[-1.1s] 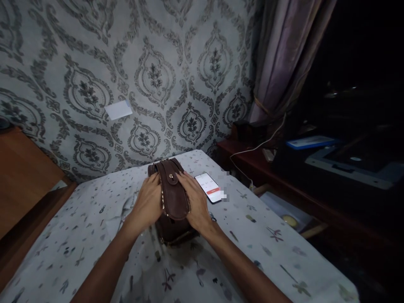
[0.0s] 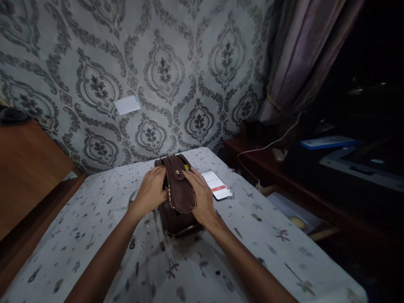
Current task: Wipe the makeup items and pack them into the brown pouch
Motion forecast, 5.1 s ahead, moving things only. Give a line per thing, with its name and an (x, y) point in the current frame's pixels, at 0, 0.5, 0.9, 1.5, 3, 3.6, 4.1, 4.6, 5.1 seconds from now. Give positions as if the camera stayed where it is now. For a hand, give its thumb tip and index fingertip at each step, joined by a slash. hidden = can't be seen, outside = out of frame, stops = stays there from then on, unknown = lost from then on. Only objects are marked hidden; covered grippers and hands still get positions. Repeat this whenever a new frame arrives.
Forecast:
left hand: (168, 185)/(174, 174) (164, 149)/(166, 153) (177, 156)/(174, 158) (179, 154)/(172, 155) (168, 178)/(170, 171) (157, 164)/(163, 162) (162, 165)/(166, 162) (170, 166)/(169, 159) (161, 165)/(164, 157)
right hand: (184, 190)/(179, 171) (183, 191)/(179, 172) (182, 192)/(179, 172) (183, 191)/(179, 172) (185, 184)/(184, 170) (185, 178)/(185, 168) (185, 177)/(184, 168) (184, 181)/(183, 169) (184, 185)/(184, 171)

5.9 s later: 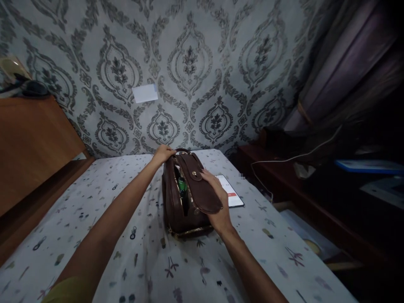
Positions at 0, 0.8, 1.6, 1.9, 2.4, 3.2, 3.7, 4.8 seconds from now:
left hand: (176, 152)/(172, 155) (177, 149)/(175, 154) (189, 149)/(190, 148) (190, 153)/(186, 153) (192, 153)/(190, 156) (192, 147)/(193, 149) unknown

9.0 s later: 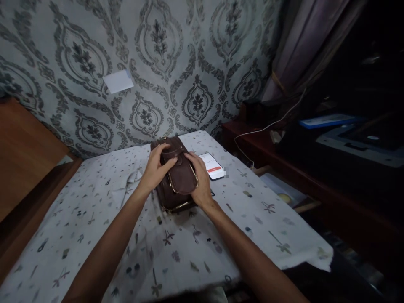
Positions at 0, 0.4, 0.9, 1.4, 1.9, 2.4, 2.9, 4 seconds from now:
left hand: (174, 157)/(171, 145) (173, 160)/(171, 147) (178, 168)/(172, 148) (177, 169)/(172, 148) (180, 168)/(173, 149) (178, 163)/(172, 147) (172, 160)/(173, 151) (163, 150)/(162, 155)
right hand: (182, 172)/(183, 155) (185, 168)/(183, 154) (189, 167)/(184, 153) (189, 167)/(188, 152) (188, 169)/(184, 156) (170, 182)/(183, 157) (172, 182)/(180, 159) (173, 180)/(176, 162)

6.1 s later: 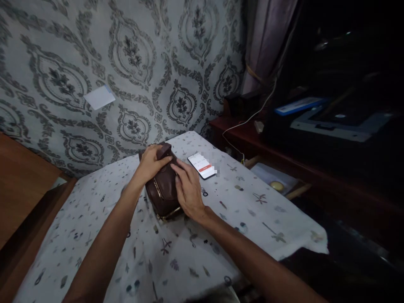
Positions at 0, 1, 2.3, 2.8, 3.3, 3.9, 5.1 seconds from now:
left hand: (171, 156)/(169, 152) (168, 158)/(170, 154) (168, 151)/(165, 153) (175, 166)/(170, 153) (170, 173)/(168, 157) (169, 173)/(168, 156) (168, 152)/(168, 154)
right hand: (178, 178)/(169, 163) (175, 174)/(178, 161) (169, 186)/(182, 163) (180, 176)/(177, 161) (179, 176)/(178, 161) (173, 186)/(175, 178) (178, 184)/(177, 182)

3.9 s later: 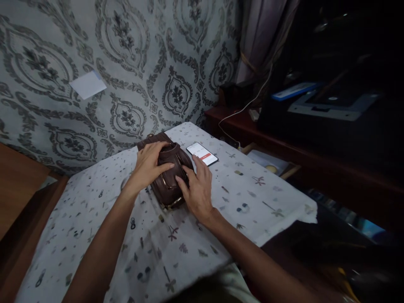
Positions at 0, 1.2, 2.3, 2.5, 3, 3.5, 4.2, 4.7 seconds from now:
left hand: (174, 162)/(170, 145) (171, 141)/(170, 143) (158, 162)/(159, 152) (156, 170)/(159, 154) (154, 170)/(156, 153) (154, 167)/(155, 154) (150, 155)/(151, 155) (150, 154)/(146, 162)

